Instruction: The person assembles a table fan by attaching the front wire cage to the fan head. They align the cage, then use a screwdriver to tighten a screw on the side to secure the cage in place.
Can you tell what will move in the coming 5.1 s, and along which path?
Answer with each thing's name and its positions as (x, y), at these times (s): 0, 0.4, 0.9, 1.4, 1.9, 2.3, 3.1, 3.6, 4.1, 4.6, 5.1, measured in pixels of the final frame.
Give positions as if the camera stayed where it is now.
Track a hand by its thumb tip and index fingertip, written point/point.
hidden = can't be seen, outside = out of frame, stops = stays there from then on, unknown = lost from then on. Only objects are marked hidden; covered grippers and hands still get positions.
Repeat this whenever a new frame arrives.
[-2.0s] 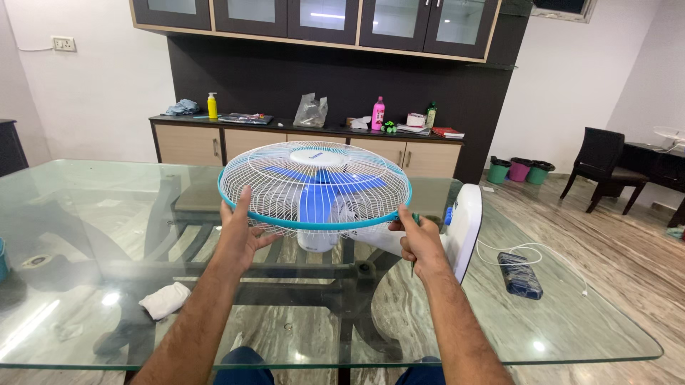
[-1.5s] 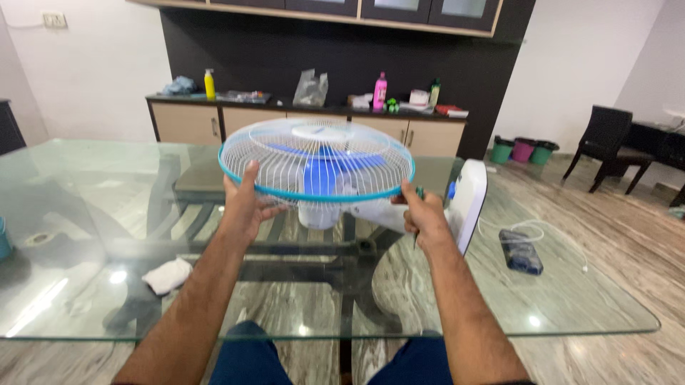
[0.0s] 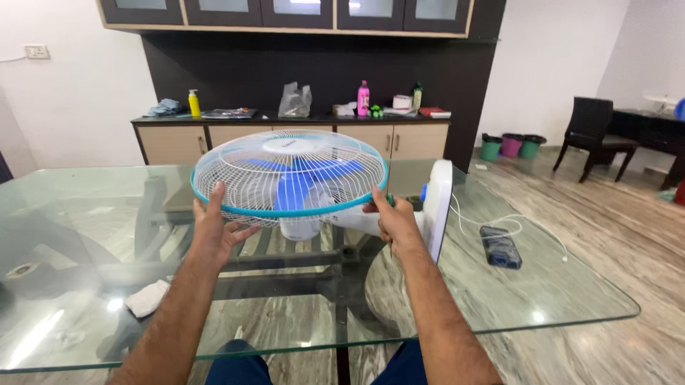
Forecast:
left hand: (220, 188)/(199, 195) (205, 193)/(186, 196) (203, 193)/(195, 191) (196, 197)/(191, 194) (198, 194)/(202, 190) (195, 197)/(211, 195) (198, 194)/(206, 188) stops

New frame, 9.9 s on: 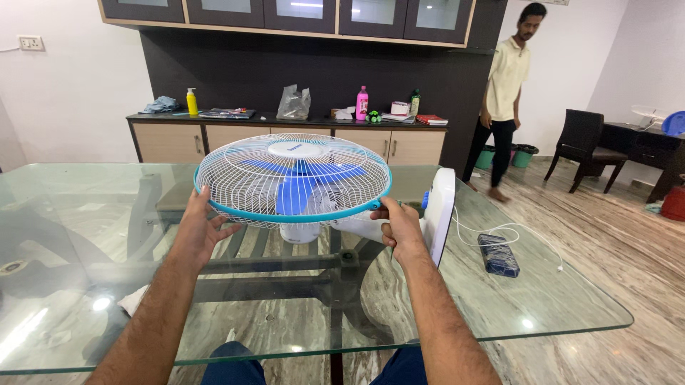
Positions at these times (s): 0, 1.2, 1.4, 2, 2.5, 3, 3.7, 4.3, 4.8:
green-handled screwdriver: (397, 204) (397, 205) (398, 206) (398, 205) (396, 207) (395, 208) (395, 210) (395, 209) (393, 221)
left hand: (205, 188)/(211, 181) (201, 187)/(205, 184) (201, 187)/(206, 182) (196, 188)/(214, 185) (199, 188)/(209, 186) (198, 187)/(209, 187) (195, 191)/(212, 189) (201, 185)/(196, 183) (203, 185)/(197, 184)

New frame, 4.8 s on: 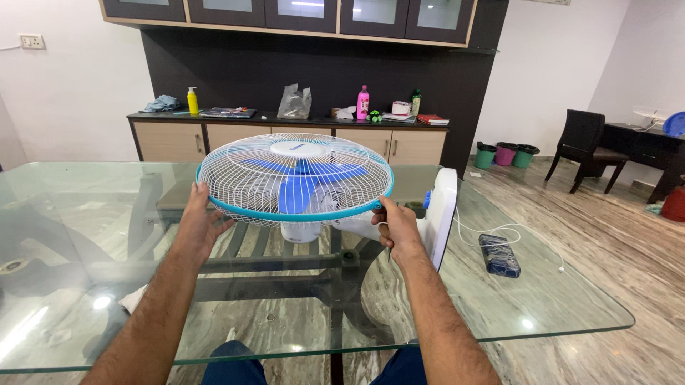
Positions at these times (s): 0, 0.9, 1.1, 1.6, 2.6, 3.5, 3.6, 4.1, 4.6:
green-handled screwdriver: (393, 219) (389, 240) (388, 242) (390, 241) (398, 241) (369, 230) (364, 233) (355, 242) (349, 246)
left hand: (203, 183)/(197, 182) (199, 185)/(212, 184) (199, 185)/(210, 184) (198, 185)/(213, 183) (193, 190)/(212, 187) (193, 196)/(205, 195) (194, 196)/(206, 193) (196, 192)/(210, 190) (194, 187)/(215, 186)
right hand: (384, 199)/(377, 213) (391, 193)/(375, 213) (391, 195)/(375, 214) (388, 196)/(376, 213) (403, 205)/(389, 215) (377, 221)/(373, 229) (374, 227)/(371, 233) (364, 240)/(365, 241) (354, 254)/(357, 245)

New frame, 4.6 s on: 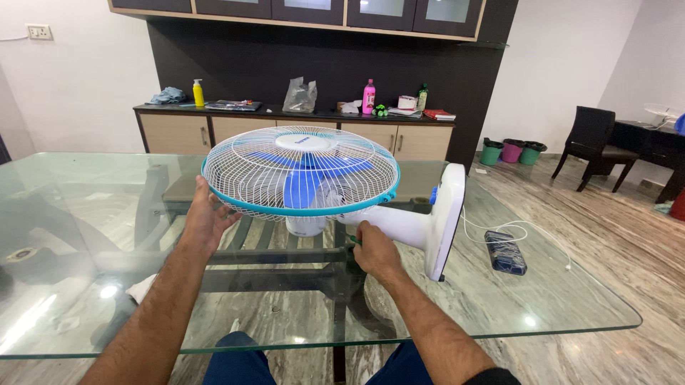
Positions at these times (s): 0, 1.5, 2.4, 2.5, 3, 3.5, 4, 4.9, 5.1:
green-handled screwdriver: (354, 240) (417, 202) (414, 176) (412, 176) (407, 180) stops
left hand: (200, 178)/(221, 177) (379, 247)/(375, 243) (386, 204)/(387, 185) (387, 207)/(388, 186) (387, 202)/(389, 187) stops
right hand: (359, 247)/(362, 238) (430, 179)/(427, 179) (421, 163)/(421, 171) (419, 163)/(418, 170) (415, 168)/(413, 175) stops

